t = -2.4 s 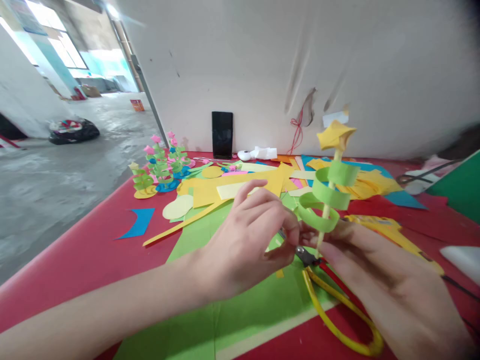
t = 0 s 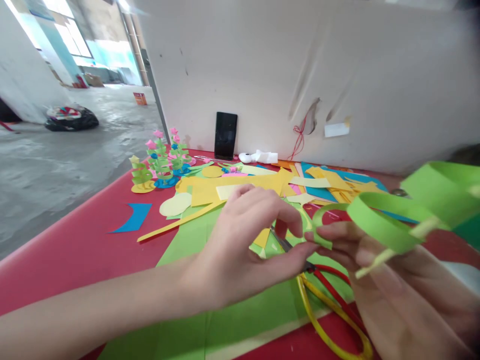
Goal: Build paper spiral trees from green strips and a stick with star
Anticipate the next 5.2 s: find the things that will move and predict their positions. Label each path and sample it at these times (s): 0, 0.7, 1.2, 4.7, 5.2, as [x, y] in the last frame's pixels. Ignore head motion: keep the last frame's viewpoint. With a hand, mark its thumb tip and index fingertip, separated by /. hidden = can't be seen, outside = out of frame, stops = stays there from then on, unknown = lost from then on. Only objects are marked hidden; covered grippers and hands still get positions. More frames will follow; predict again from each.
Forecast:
green paper spiral tree on a stick with yellow star: [420, 212] [387, 192] [381, 189] [367, 189] [370, 188]
left hand: [310, 241]/[301, 242] [300, 237]/[310, 248] [296, 238]/[307, 251] [297, 234]/[297, 236] [293, 234]/[295, 238]

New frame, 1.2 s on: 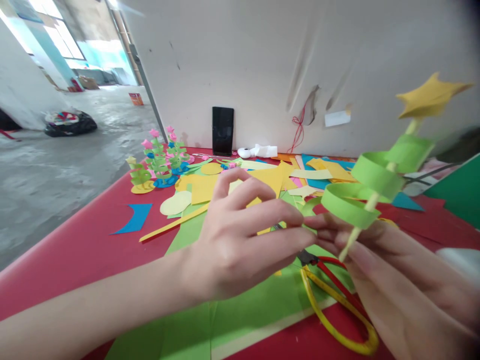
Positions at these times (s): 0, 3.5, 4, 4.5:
green paper spiral tree on a stick with yellow star: [381, 177] [366, 177] stops
left hand: [294, 232]/[305, 244] [295, 227]/[295, 230] [291, 228]/[293, 232] [304, 235]/[301, 224]
right hand: [339, 250]/[330, 217] [332, 242]/[331, 210] stops

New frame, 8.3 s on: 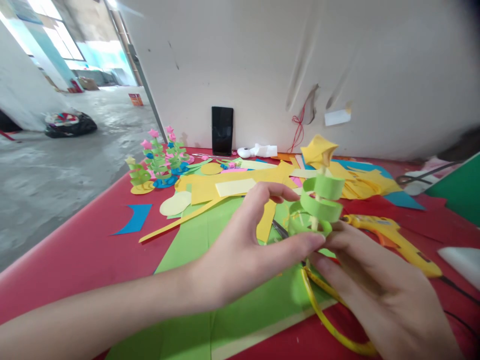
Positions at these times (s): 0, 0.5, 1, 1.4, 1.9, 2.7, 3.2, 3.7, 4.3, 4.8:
green paper spiral tree on a stick with yellow star: [319, 203] [332, 183] [340, 174] [327, 179] [305, 188] [283, 204] [290, 214] [291, 217] [282, 209] [277, 202]
left hand: [314, 236]/[298, 199] [276, 193]/[293, 192] [290, 219]/[296, 195] [293, 222]/[299, 207] [286, 185]/[284, 179] [288, 190]/[278, 200] [294, 195]/[285, 201] [294, 197]/[287, 205] [288, 188]/[277, 194] [283, 186]/[274, 193]
right hand: [311, 259]/[307, 253] [320, 237]/[308, 240] [324, 230]/[310, 236] [317, 231]/[306, 234] [305, 233]/[297, 244] [285, 248]/[279, 255] [286, 246]/[290, 256] [282, 258]/[291, 262] [288, 271]/[290, 265] [303, 261]/[319, 254]

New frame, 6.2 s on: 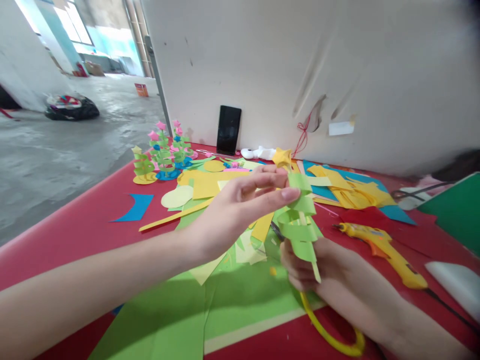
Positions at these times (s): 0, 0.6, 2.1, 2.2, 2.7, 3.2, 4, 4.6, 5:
green paper spiral tree on a stick with yellow star: [299, 208] [295, 207] [288, 214] [287, 215] [294, 217] [291, 211] [287, 211] [288, 197] [312, 184]
left hand: [300, 191]/[293, 196] [294, 188]/[288, 192] [295, 194]/[286, 201] [292, 195]/[284, 201] [301, 200]/[293, 207] [300, 191]/[290, 202] [293, 193]/[280, 199] [284, 175]/[278, 173] [292, 192]/[301, 189]
right hand: [298, 243]/[300, 255] [280, 281]/[288, 292] [311, 248]/[314, 253] [308, 250]/[311, 247] [306, 254]/[310, 258] [307, 242]/[313, 250] [301, 239]/[304, 244] [288, 242]/[288, 242] [302, 231]/[303, 233]

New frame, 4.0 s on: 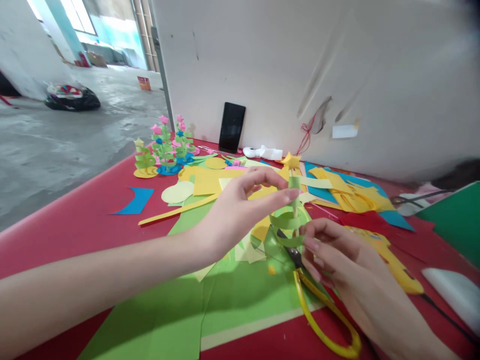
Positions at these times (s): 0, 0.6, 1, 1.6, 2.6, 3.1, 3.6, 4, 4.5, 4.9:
green paper spiral tree on a stick with yellow star: [291, 210] [293, 197] [317, 184] [315, 189] [322, 185] [319, 184] [335, 174] [352, 166] [354, 163] [315, 187]
left hand: [299, 192]/[286, 198] [291, 173]/[284, 172] [298, 191]/[306, 189] [324, 227]/[320, 212] [312, 218]/[304, 196] [307, 212]/[306, 200] [314, 220]/[301, 220] [311, 212]/[299, 214] [293, 191]/[287, 195] [280, 227]/[270, 225]
right hand: [304, 239]/[306, 244] [291, 242]/[290, 241] [305, 231]/[305, 234] [303, 235]/[297, 243] [313, 233]/[310, 242] [321, 230]/[313, 233] [335, 220]/[328, 227] [352, 213]/[345, 216] [353, 204]/[347, 208] [333, 222]/[324, 224]

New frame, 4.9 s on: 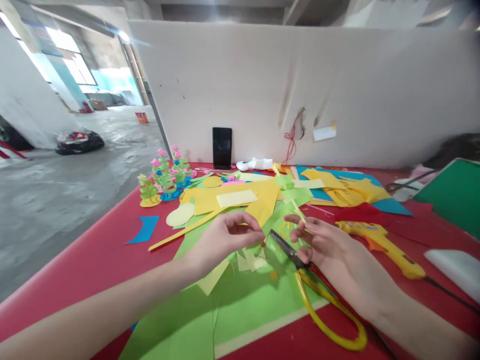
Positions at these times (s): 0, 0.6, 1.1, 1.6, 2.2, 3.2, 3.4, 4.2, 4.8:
green paper spiral tree on a stick with yellow star: [288, 194] [259, 232] [256, 247] [258, 253] [257, 252] [266, 247] [266, 244] [278, 225] [279, 232]
left hand: [266, 233]/[259, 233] [259, 259]/[256, 239] [259, 262]/[260, 260] [261, 268]/[264, 264] [258, 262]/[258, 266] [264, 266]/[262, 265] [264, 274]/[261, 267] [283, 332]/[287, 331] [242, 242]/[255, 248]
right hand: [306, 222]/[300, 225] [277, 259]/[276, 267] [267, 273]/[268, 275] [263, 278]/[265, 266] [265, 273]/[266, 268] [269, 261]/[271, 265] [269, 257]/[274, 267] [282, 236]/[284, 244] [282, 248]/[283, 249]

